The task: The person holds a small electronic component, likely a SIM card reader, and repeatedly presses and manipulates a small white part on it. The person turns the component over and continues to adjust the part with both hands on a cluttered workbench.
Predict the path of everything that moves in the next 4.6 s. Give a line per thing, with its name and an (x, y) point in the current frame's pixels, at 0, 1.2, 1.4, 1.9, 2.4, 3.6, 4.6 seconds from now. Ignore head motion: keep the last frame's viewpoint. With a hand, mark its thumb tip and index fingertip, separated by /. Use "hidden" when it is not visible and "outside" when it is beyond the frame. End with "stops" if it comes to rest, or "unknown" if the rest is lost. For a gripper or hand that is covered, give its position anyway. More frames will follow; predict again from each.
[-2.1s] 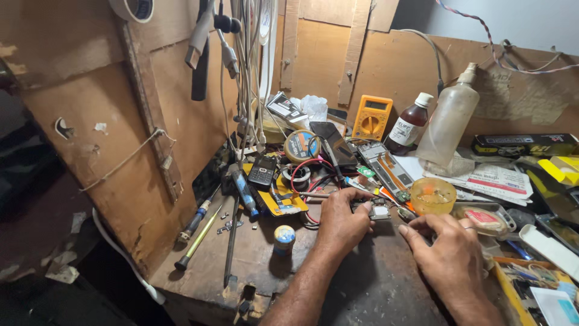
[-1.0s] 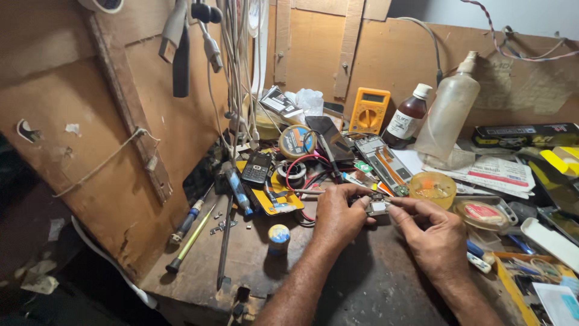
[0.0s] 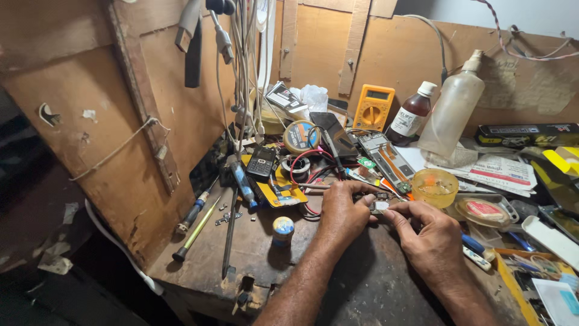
right hand: (388, 215)/(392, 208) (388, 215)/(391, 212) (388, 215)/(393, 213) (391, 213)/(393, 211) (394, 213)/(397, 210) (393, 213)/(397, 210) (407, 207)/(411, 199)

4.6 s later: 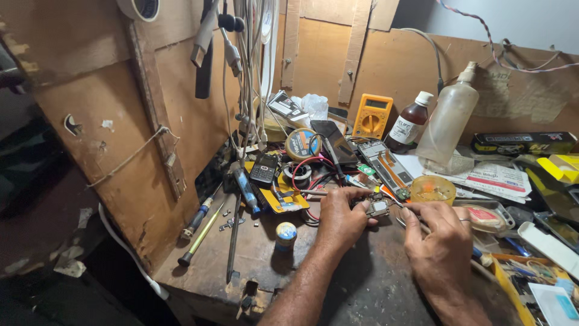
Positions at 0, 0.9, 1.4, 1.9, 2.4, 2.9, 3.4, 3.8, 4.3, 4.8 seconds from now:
right hand: (406, 213)/(410, 206) (389, 213)/(387, 210) (390, 210)/(387, 213) stops

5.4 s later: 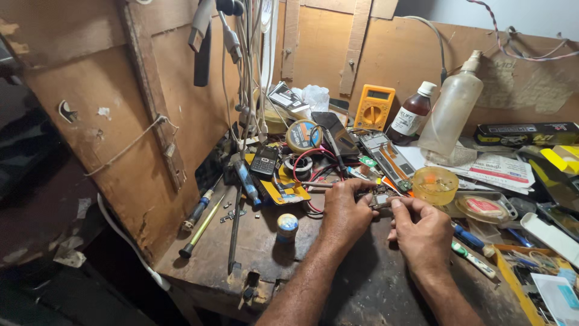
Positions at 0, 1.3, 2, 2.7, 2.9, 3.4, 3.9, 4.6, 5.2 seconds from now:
left hand: (372, 195)/(375, 185) (373, 196)/(375, 185) (372, 196)/(375, 186) (373, 196)/(374, 184) (374, 196)/(374, 184) (373, 196)/(373, 184) (371, 195)/(374, 186) (372, 200)/(380, 191) (372, 207)/(383, 198)
right hand: (395, 201)/(392, 202) (390, 202)/(387, 203) (392, 204)/(391, 204) (393, 203)/(388, 202) (391, 203)/(388, 201) (388, 202)/(385, 199) (388, 205)/(388, 195) (383, 208)/(385, 202) (391, 212)/(395, 205)

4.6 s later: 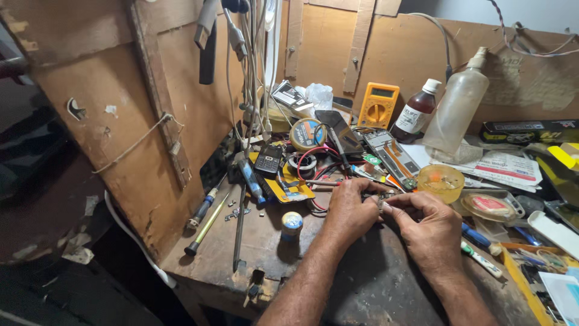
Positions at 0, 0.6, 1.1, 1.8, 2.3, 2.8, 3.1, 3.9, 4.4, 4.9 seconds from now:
small white square part: (386, 204) (385, 209) (397, 213) (404, 212) stops
left hand: (376, 198)/(384, 190) (376, 205)/(387, 196) (379, 203)/(388, 197) (375, 195)/(387, 192) (372, 193)/(387, 192) (377, 195)/(388, 193) (372, 192)/(387, 191) (373, 186)/(384, 185) stops
right hand: (387, 206)/(390, 200) (396, 210)/(399, 203) (397, 202)/(406, 202) (417, 196)/(421, 197) (413, 197)/(417, 198) (396, 205)/(403, 196) (406, 199)/(407, 192) (405, 198)/(406, 196) (403, 200)/(405, 198) (399, 201)/(401, 193)

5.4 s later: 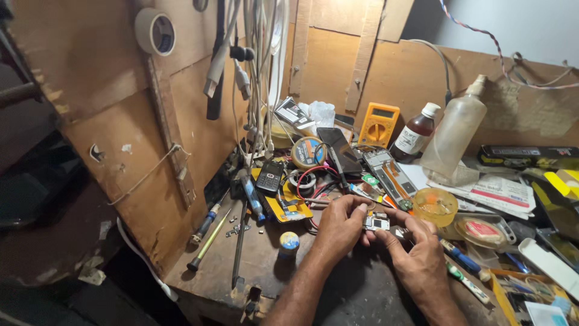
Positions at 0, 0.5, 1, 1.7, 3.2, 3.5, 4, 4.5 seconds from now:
left hand: (363, 205)/(370, 205) (354, 207)/(359, 201) (360, 216)/(362, 205) (365, 231)/(363, 209) (370, 235)/(365, 211) (372, 234)/(365, 211) (373, 234)/(367, 210) (370, 229)/(362, 211)
right hand: (379, 232)/(392, 214) (406, 226)/(416, 214) (421, 252)/(430, 254) (448, 248)/(455, 248) (380, 225)/(388, 226) (380, 226)/(388, 227) (383, 226)/(391, 228) (396, 225)/(398, 231)

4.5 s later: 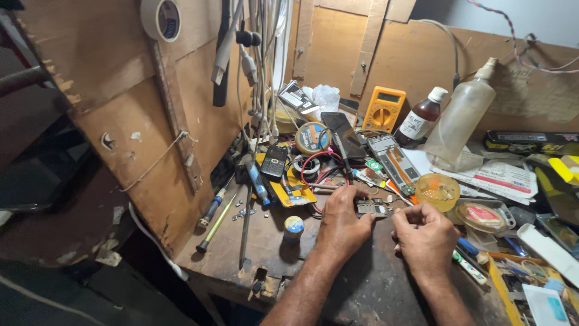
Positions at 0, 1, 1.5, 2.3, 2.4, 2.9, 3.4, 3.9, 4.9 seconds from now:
small phone circuit board: (372, 208) (384, 205) (382, 208) (385, 207) stops
left hand: (372, 213)/(365, 195) (376, 203)/(378, 187) (375, 204)/(381, 191) (381, 204)/(387, 190) (381, 204)/(387, 191) (379, 203)/(385, 190) (379, 203)/(382, 188) (382, 204)/(386, 189) (388, 205)/(389, 189)
right hand: (397, 210)/(400, 215) (397, 203)/(399, 202) stops

